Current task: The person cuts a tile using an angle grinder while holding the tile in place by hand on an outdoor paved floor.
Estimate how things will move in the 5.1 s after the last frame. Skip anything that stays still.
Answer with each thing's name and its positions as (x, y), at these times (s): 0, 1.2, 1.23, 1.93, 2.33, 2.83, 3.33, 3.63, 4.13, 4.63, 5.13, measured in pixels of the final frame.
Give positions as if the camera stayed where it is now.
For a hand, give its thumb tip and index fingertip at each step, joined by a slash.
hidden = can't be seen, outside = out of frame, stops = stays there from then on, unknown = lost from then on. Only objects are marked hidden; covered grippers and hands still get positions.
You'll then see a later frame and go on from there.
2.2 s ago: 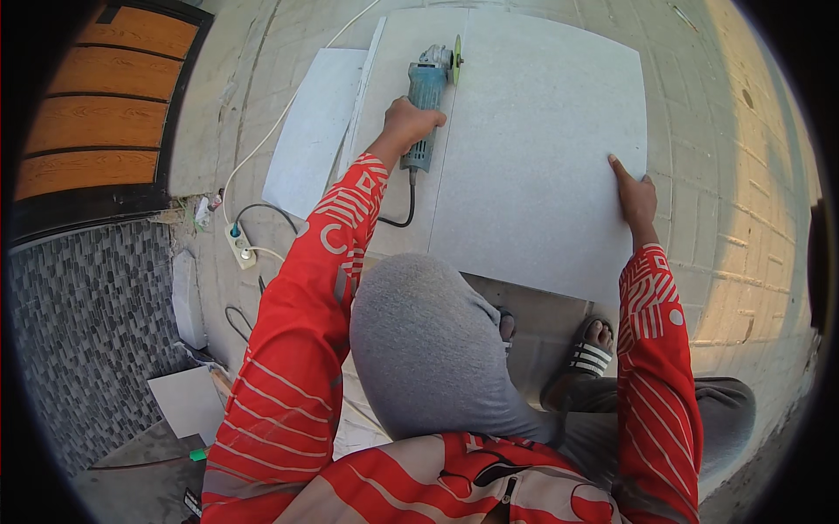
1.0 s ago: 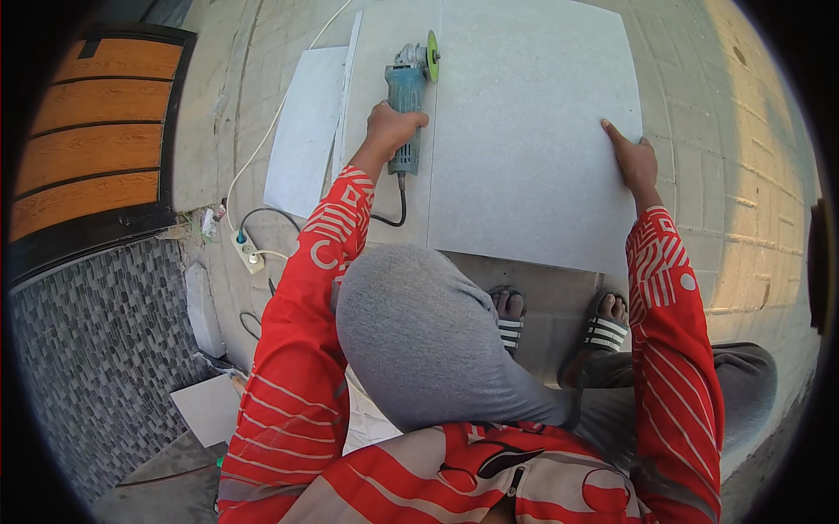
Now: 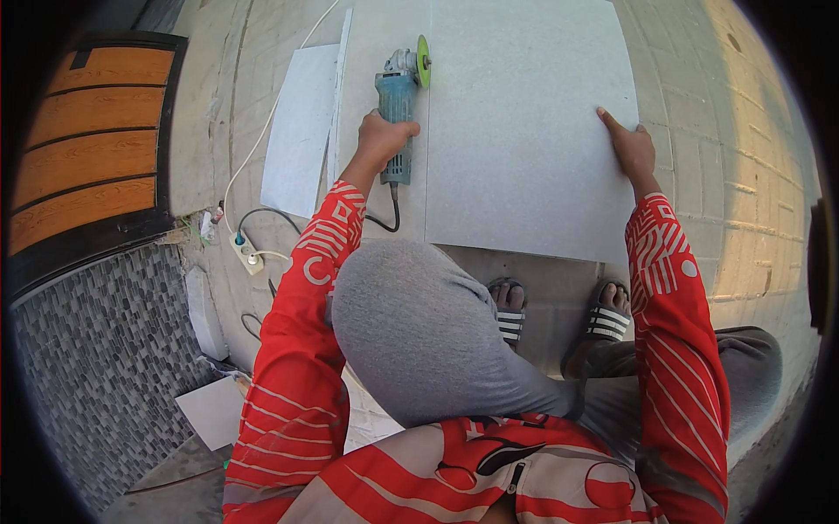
teal angle grinder with green disc: (397, 105) (397, 118) (396, 119) (394, 130) (394, 135) (392, 144) (390, 151) (390, 157) (390, 165) (387, 175) (386, 185)
left hand: (415, 126)/(395, 120) (415, 140)/(393, 133) (415, 141)/(393, 133) (411, 153)/(391, 144) (413, 158)/(392, 150) (410, 167)/(390, 158) (408, 176)/(388, 165) (409, 181)/(389, 169) (409, 190)/(390, 179) (407, 201)/(389, 189) (403, 211)/(387, 196)

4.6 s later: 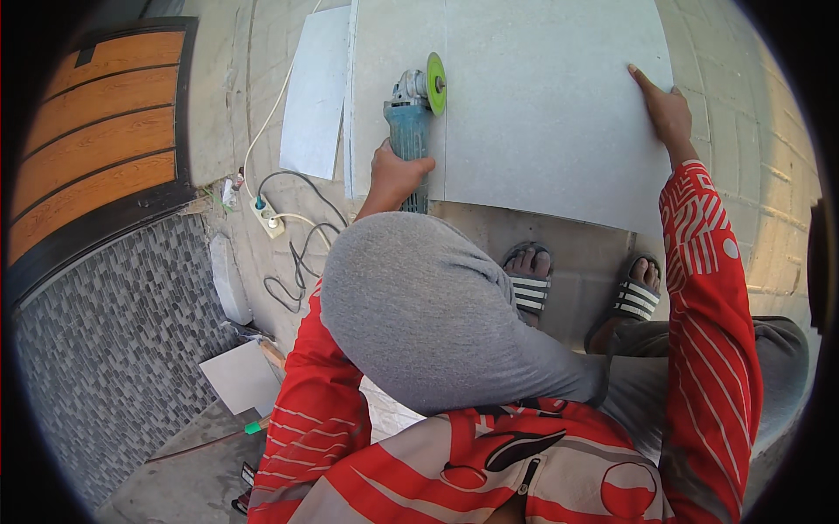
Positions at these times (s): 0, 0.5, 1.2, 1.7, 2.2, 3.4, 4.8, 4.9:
teal angle grinder with green disc: (408, 132) (407, 142) (406, 156) (405, 167) (407, 173) (406, 189) (346, 255) (366, 229)
left hand: (429, 158)/(411, 146) (425, 169)/(408, 153) (425, 181)/(406, 166) (426, 194)/(409, 177) (429, 202)/(405, 182) (427, 219)/(405, 194) (379, 276)/(361, 261) (401, 255)/(382, 241)
right hand: (631, 67)/(670, 91) (633, 67)/(671, 91) (631, 67)/(667, 89) (632, 66)/(666, 91) (633, 67)/(667, 91) (629, 67)/(666, 92) (605, 71)/(640, 91) (623, 79)/(655, 98)

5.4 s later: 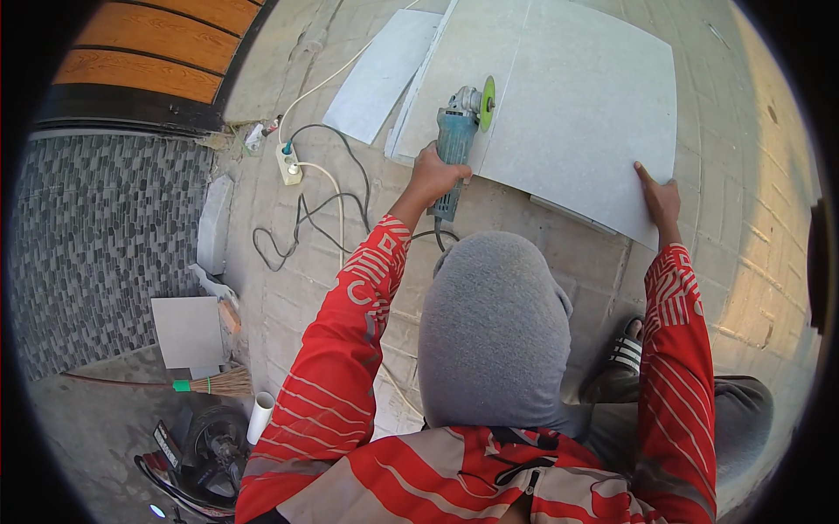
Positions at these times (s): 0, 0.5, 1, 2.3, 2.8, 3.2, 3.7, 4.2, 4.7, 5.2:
teal angle grinder with green disc: (455, 141) (458, 140) (457, 142) (454, 145) (452, 151) (450, 153) (449, 158) (447, 163) (443, 170) (442, 175)
left hand: (464, 168)/(450, 151) (466, 165)/(454, 150) (464, 167)/(453, 150) (462, 171)/(447, 157) (461, 178)/(446, 162) (459, 181)/(445, 166) (458, 184)/(445, 169) (456, 190)/(443, 174) (453, 196)/(439, 181) (452, 202)/(437, 185)

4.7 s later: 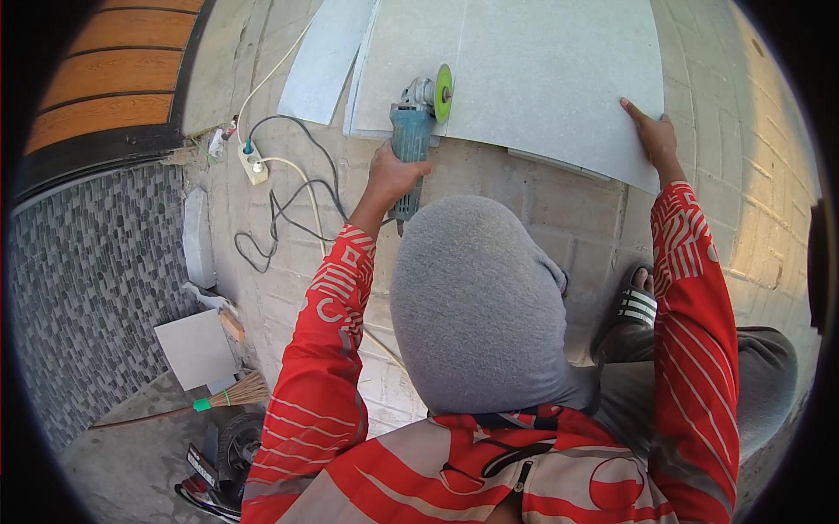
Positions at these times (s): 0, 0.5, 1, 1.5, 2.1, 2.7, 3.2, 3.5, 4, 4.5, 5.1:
teal angle grinder with green disc: (410, 136) (410, 141) (408, 148) (406, 157) (405, 163) (404, 170) (402, 175) (403, 172) (408, 149) (404, 163) (404, 169)
left hand: (425, 162)/(408, 148) (426, 168)/(407, 153) (424, 175)/(406, 159) (421, 184)/(403, 169) (420, 188)/(402, 172) (418, 195)/(401, 177) (416, 198)/(393, 178) (418, 197)/(395, 178) (424, 178)/(404, 162) (419, 189)/(400, 174) (419, 194)/(399, 177)

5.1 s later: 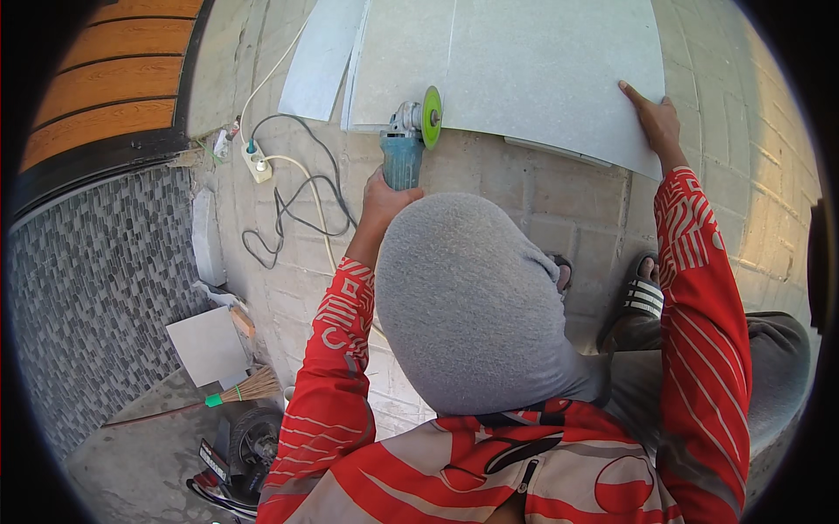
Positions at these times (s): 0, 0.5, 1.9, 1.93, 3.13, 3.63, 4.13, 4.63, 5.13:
teal angle grinder with green disc: (402, 162) (401, 164) (404, 148) (404, 148) (403, 162) (404, 166) (402, 152) (406, 137) (405, 154)
left hand: (418, 187)/(398, 171) (417, 189)/(396, 170) (419, 174)/(401, 160) (418, 175)/(400, 161) (416, 186)/(400, 171) (416, 190)/(400, 174) (418, 179)/(401, 164) (422, 164)/(404, 149) (420, 180)/(403, 165)

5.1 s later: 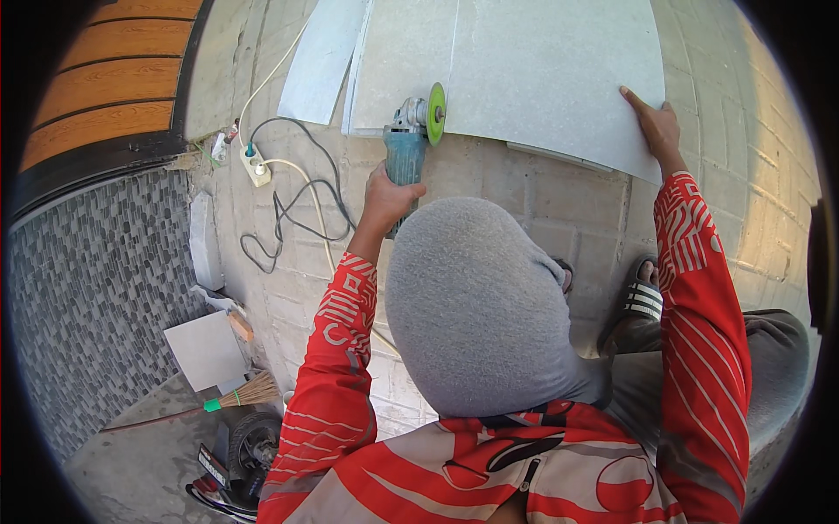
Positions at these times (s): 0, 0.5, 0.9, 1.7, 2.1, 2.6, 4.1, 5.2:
teal angle grinder with green disc: (405, 157) (409, 122) (416, 76) outside outside outside (414, 102) (411, 145)
left hand: (420, 183)/(402, 168) (424, 149)/(408, 134) (430, 99)/(412, 90) outside outside outside (427, 128)/(406, 116) (422, 171)/(407, 154)
right hand: (623, 85)/(656, 106) (624, 87)/(656, 107) (623, 90)/(655, 108) (621, 103)/(650, 116) (621, 103)/(649, 115) (623, 101)/(650, 115) (624, 91)/(656, 107) (625, 91)/(657, 106)

